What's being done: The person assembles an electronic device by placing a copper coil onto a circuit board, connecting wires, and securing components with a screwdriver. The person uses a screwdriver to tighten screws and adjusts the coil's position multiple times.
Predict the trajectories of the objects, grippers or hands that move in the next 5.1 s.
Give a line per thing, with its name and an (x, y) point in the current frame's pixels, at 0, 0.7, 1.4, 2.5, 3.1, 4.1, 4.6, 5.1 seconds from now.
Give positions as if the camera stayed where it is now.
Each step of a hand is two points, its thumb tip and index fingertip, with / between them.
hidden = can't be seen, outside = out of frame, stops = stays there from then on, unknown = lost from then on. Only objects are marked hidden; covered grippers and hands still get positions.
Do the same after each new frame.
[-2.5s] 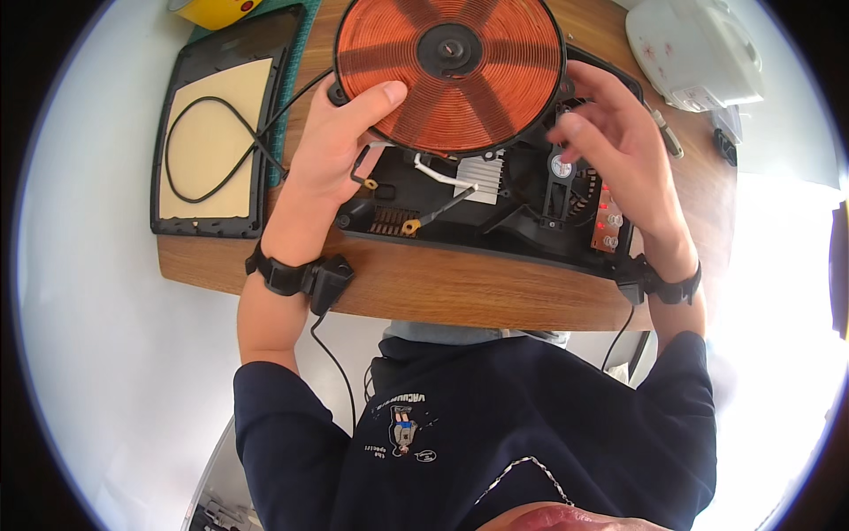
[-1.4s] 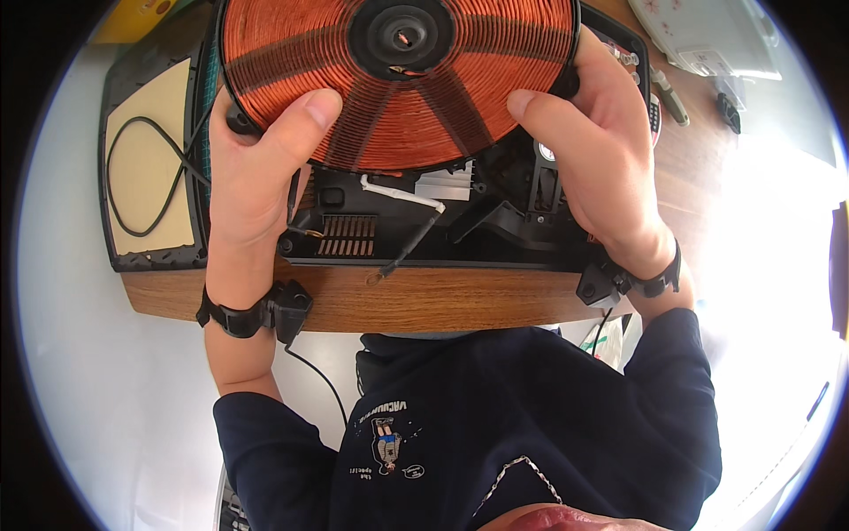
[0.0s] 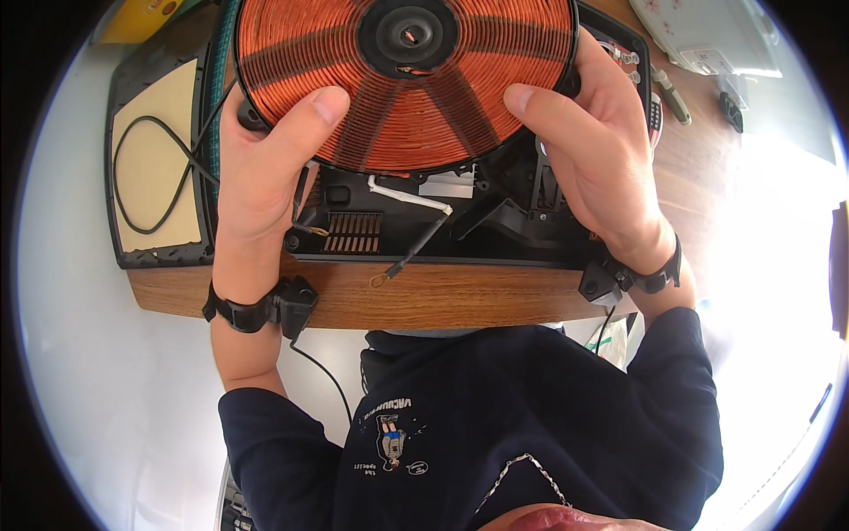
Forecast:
round copper induction coil: (409, 35) (410, 35) (411, 37) (410, 36) (409, 37) (425, 62) (436, 72) (449, 72)
right hand: (524, 89)/(495, 19) (523, 87)/(498, 20) (523, 88)/(497, 22) (525, 84)/(499, 18) (525, 81)/(498, 15) (544, 41)/(520, 25) (547, 40)/(508, 18) (561, 37)/(519, 23)

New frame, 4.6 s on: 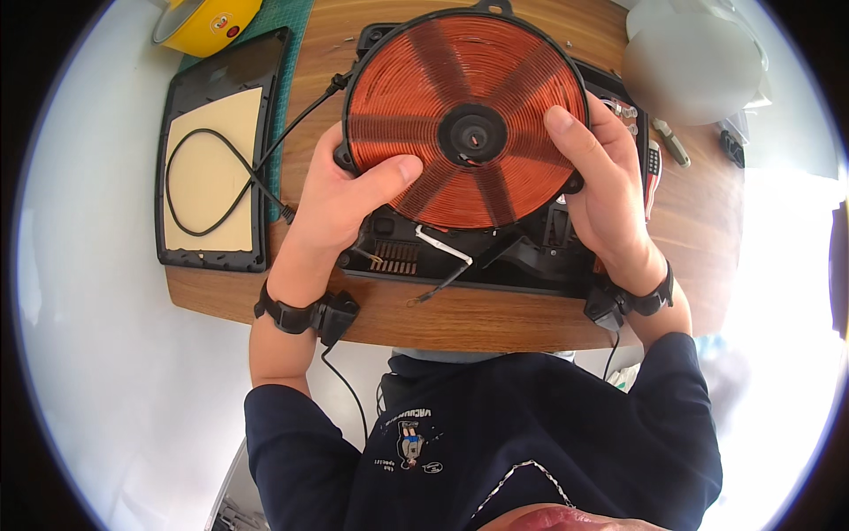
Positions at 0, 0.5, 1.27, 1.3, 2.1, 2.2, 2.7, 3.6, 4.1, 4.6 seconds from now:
round copper induction coil: (471, 133) (481, 133) (500, 114) (500, 113) (497, 120) (498, 116) (496, 114) (491, 122) stops
left hand: (414, 160)/(416, 124) (419, 162)/(430, 130) (420, 147)/(439, 160) (420, 147)/(441, 161) (405, 141)/(423, 170) (409, 141)/(429, 154) (424, 148)/(438, 125) (438, 149)/(440, 127) (432, 150)/(439, 129) (423, 141)/(439, 123)
right hand: (553, 109)/(525, 89) (563, 106)/(533, 94) (590, 93)/(552, 79) (589, 93)/(551, 79) (584, 95)/(545, 81) (587, 93)/(547, 78) (590, 97)/(552, 77) (586, 103)/(552, 79) stops

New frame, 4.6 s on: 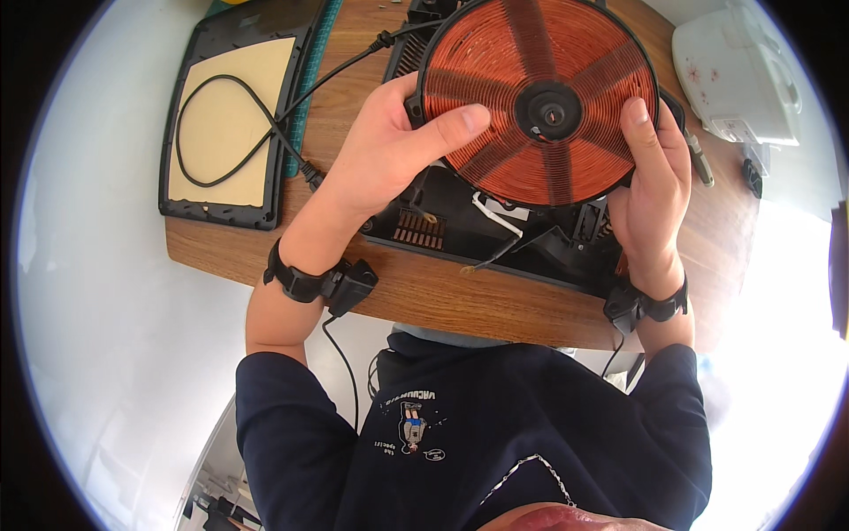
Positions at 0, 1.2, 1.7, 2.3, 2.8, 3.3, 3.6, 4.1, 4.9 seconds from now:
round copper induction coil: (545, 108) (553, 106) (553, 108) (553, 106) (552, 109) (555, 107) (557, 102) stops
left hand: (478, 112)/(492, 97) (468, 124)/(488, 90) (467, 132)/(484, 96) (468, 130)/(485, 95) (474, 126)/(486, 104) (487, 118)/(496, 92) (486, 104)/(493, 80) (456, 90)/(472, 79) (465, 90)/(478, 74)

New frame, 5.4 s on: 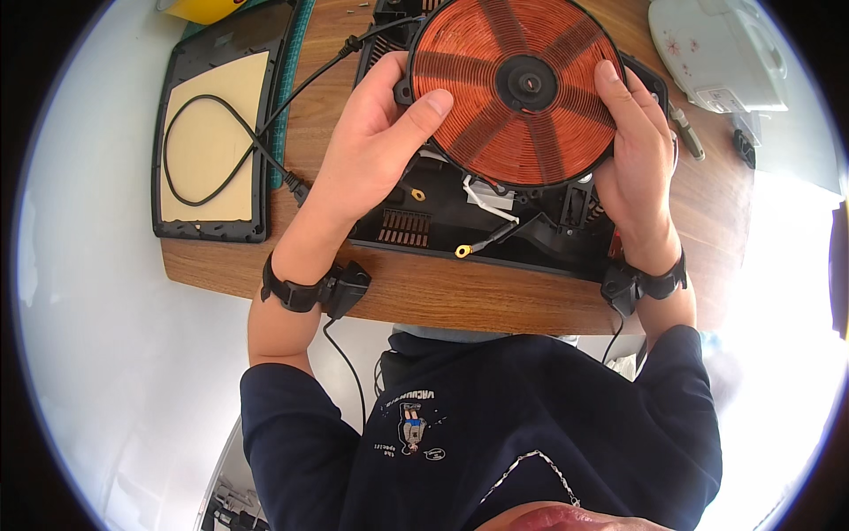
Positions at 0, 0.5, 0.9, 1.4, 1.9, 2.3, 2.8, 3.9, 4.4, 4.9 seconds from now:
round copper induction coil: (524, 82) (512, 84) (445, 26) outside (369, 9) (386, 31) (402, 35) (410, 59) stops
left hand: (444, 91)/(450, 65) (428, 82)/(442, 63) (348, 61)/(392, 36) (312, 72)/(364, 36) (328, 59)/(373, 41) (339, 56)/(375, 38) (338, 60)/(382, 43) (357, 52)/(401, 46) stops
right hand: (614, 68)/(577, 47) (601, 69)/(564, 53) (671, 105)/(622, 82) (664, 180)/(670, 154) (640, 171)/(640, 149) (492, 64)/(478, 35) (460, 32)/(453, 23) (493, 23)/(496, 3) (489, 23)/outside (492, 22)/outside

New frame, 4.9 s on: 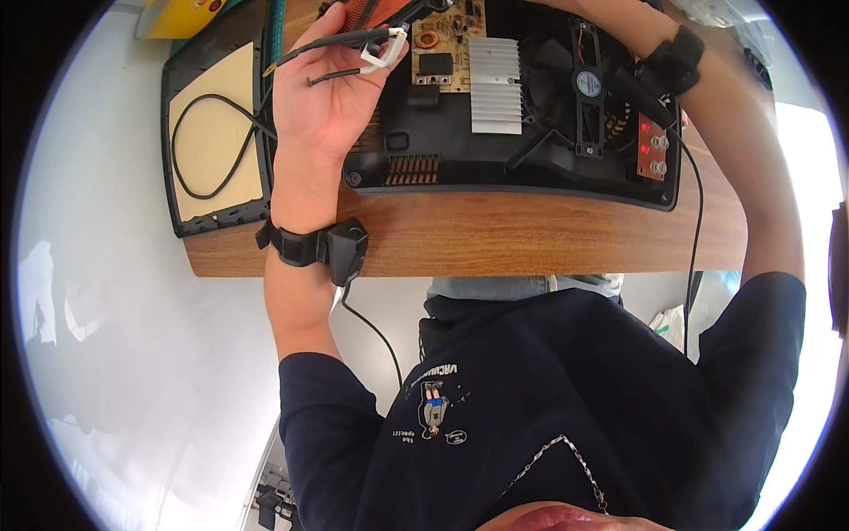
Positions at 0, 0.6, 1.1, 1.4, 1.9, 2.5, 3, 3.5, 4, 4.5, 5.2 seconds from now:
round copper induction coil: (378, 9) (377, 10) (370, 15) (369, 12) (365, 9) outside outside outside outside outside outside
left hand: (325, 14)/outside (323, 14)/outside (320, 12)/outside (319, 13)/outside (319, 13)/outside (336, 6)/outside (324, 16)/outside (345, 8)/(368, 1) (325, 3)/outside outside outside
right hand: outside outside outside outside outside outside outside outside (540, 9)/outside (523, 82)/(496, 76) (501, 53)/(502, 45)

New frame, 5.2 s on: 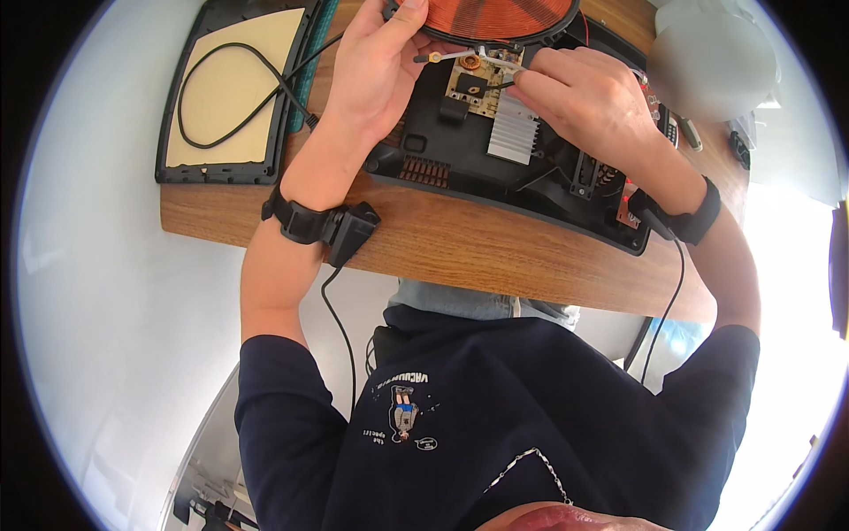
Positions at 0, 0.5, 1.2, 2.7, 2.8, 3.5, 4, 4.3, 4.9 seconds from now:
round copper induction coil: (488, 8) (499, 16) (497, 24) (503, 16) (504, 15) (506, 19) (509, 17) (503, 21) (498, 25)
left hand: outside outside outside (458, 19)/(469, 19) (458, 20)/(468, 19) (456, 34)/(470, 26) (447, 27)/(461, 16) (429, 37)/(427, 25) outside
right hand: (532, 94)/(537, 88) (536, 110)/(531, 102) (544, 112)/(541, 105) (563, 138)/(559, 128) (567, 151)/(564, 139) (602, 472)/(608, 406) (632, 474)/(636, 405) (658, 439)/(660, 371) (763, 319)/(741, 255)

